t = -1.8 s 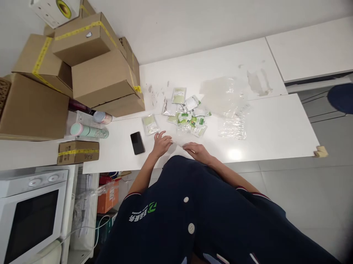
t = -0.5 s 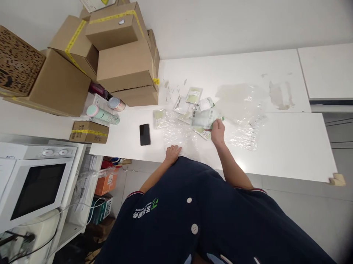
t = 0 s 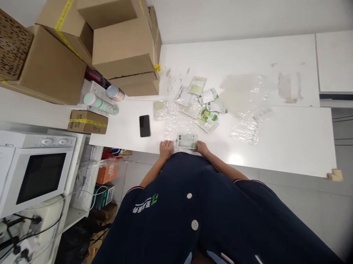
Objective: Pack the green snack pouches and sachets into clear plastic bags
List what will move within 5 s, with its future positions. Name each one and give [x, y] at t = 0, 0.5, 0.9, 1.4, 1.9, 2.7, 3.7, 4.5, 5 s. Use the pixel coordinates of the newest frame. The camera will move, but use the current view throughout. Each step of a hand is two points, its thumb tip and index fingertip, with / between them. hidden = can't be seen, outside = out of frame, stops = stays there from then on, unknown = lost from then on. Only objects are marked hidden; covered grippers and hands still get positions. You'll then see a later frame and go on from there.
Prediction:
green snack pouch with pale back: [187, 142] [188, 138] [186, 141] [186, 140] [190, 142] [194, 140] [196, 144] [191, 141] [185, 144]
clear plastic bag: [183, 133] [184, 132] [184, 132] [183, 136] [187, 140] [193, 138] [194, 139] [191, 137] [185, 142]
left hand: [173, 148]/[174, 142] [177, 146]/[181, 140] [173, 146]/[179, 140] [171, 135]/[171, 132] [180, 142]/[185, 136] [187, 135]/[186, 132] [193, 138]/[188, 138] [188, 128]/[183, 120] [181, 140]/[177, 138]
right hand: [195, 138]/[195, 142] [198, 143]/[198, 138] [199, 149]/[190, 139] [193, 135]/[193, 139] [196, 143]/[197, 142] [196, 142]/[198, 141] [196, 135]/[199, 136] [193, 131]/[192, 122] [186, 137]/[185, 137]

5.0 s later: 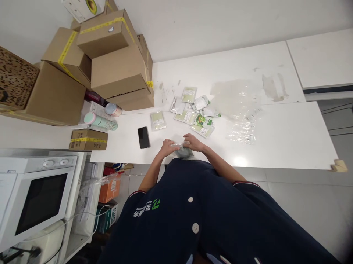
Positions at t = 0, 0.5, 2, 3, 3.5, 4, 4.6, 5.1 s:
green snack pouch with pale back: [184, 151] [162, 143] [159, 139] stops
clear plastic bag: [183, 150] [162, 143] [159, 139] stops
silver-backed sachet: [204, 131] [204, 131] [204, 131] [203, 132] [214, 118] [183, 143] stops
clear plastic bag: hidden [240, 126] [182, 135] [186, 133] [186, 137] [182, 131] [181, 133] [180, 136]
left hand: [179, 148]/[176, 146] [157, 134]/[151, 133] [170, 130]/[169, 132] [174, 148]/[177, 145] [174, 153]/[178, 148] [175, 153]/[174, 148] [175, 151]/[178, 150] [174, 148]/[175, 146]
right hand: [183, 145]/[183, 144] [177, 137]/[177, 135] [190, 135]/[192, 134] [202, 136]/[203, 132] [227, 121]/[223, 119] [188, 136]/[189, 138] [188, 137]/[188, 136] [192, 142]/[185, 142]

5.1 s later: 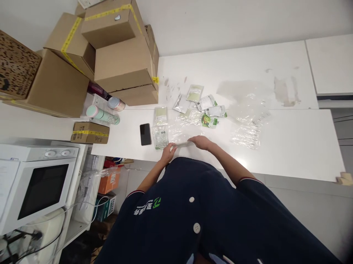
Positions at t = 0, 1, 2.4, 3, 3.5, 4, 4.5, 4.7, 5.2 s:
silver-backed sachet: [183, 144] [183, 142] [188, 144] [186, 149] [186, 150] [182, 148] [173, 133] stops
clear plastic bag: [183, 135] [181, 135] [188, 139] [186, 145] [186, 150] [182, 148] [173, 133] stops
left hand: [175, 147]/[176, 146] [177, 148]/[179, 140] [188, 141]/[186, 140] [180, 139]/[184, 137] [182, 144]/[182, 139] [180, 144]/[177, 146] [177, 140]/[177, 134] [180, 143]/[178, 134] [180, 143]/[179, 135]
right hand: [194, 142]/[187, 142] [191, 144]/[184, 139] [194, 133]/[196, 137] [193, 138]/[194, 135] [190, 144]/[188, 140] [186, 140]/[187, 141] [178, 133]/[180, 132] [180, 129]/[183, 130] [239, 117]/[242, 115]

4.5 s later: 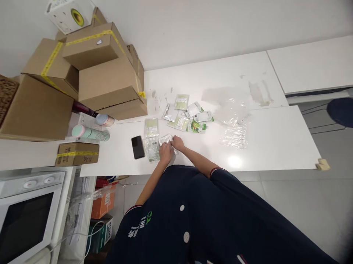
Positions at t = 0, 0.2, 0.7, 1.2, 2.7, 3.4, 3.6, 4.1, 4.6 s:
clear plastic bag: hidden [235, 132] [236, 130] [204, 127] [184, 138] [180, 144] [181, 146] [186, 152] [185, 147]
left hand: [171, 149]/[170, 143] [174, 152]/[171, 143] [175, 152]/[173, 144] [181, 135]/[181, 133] [167, 143]/[163, 135] [157, 142]/[160, 138] [159, 145]/[163, 141] [173, 150]/[175, 148] [162, 146]/[164, 148]
right hand: [171, 142]/[173, 141] [173, 138]/[175, 138] [226, 120]/[228, 118] [211, 127]/[208, 129] [202, 134]/[199, 137] [200, 134]/[197, 137] [199, 135]/[194, 139] [190, 143]/[186, 147] [209, 133]/[210, 135]

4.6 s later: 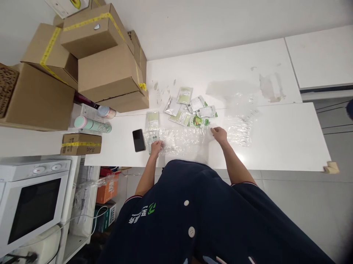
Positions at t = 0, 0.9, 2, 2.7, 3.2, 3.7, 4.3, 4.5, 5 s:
green snack pouch: [200, 122] [196, 121] [189, 133] [193, 140] [193, 139] [194, 136] [200, 139] [201, 140] [200, 152]
clear plastic bag: [185, 142] [184, 142] [193, 139] [196, 137] [196, 136] [197, 132] [205, 133] [205, 135] [201, 141]
left hand: [162, 140]/[163, 142] [166, 140]/[166, 142] [193, 142]/[196, 145] [194, 146]/[196, 146] [192, 145]/[195, 146] [194, 141]/[195, 143] [193, 138]/[198, 135] [196, 139]/[200, 136] [199, 148]/[199, 148]
right hand: [210, 129]/[211, 130] [200, 121]/[203, 123] [198, 132]/[200, 133] [201, 138]/[204, 140] [208, 146]/[204, 136] [199, 139]/[200, 143] [202, 142]/[203, 144] [206, 147]/[206, 150] [204, 153]/[200, 144]

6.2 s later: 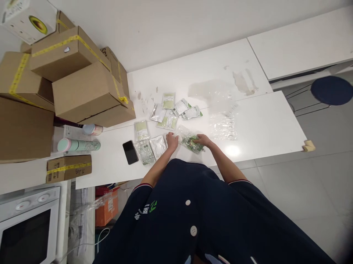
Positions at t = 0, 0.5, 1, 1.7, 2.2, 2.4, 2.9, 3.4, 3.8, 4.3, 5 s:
green snack pouch: [192, 143] [185, 151] [183, 156] [177, 154] [171, 145] stops
clear plastic bag: [189, 140] [184, 147] [183, 152] [176, 153] [171, 145] stops
clear plastic bag: hidden hidden hidden hidden [224, 127] [224, 127] [218, 121] [210, 123] [199, 134] [198, 135] [195, 150]
pale green sachet: [168, 121] [168, 121] [168, 121] [168, 121] [168, 121] [168, 121] [168, 121] [169, 119] [169, 120] [169, 117] [198, 144]
left hand: [178, 137]/[175, 136] [182, 140]/[180, 141] [179, 145]/[180, 140] unknown
right hand: [193, 142]/[196, 141] [189, 140]/[190, 135] [189, 143]/[187, 140] [179, 145]/[182, 143] [177, 137]/[179, 134] [198, 124]/[198, 123] [222, 112]/[220, 109] [225, 125]/[225, 128] [210, 136]/[212, 135] [203, 140]/[205, 137] [200, 160]/[197, 154]

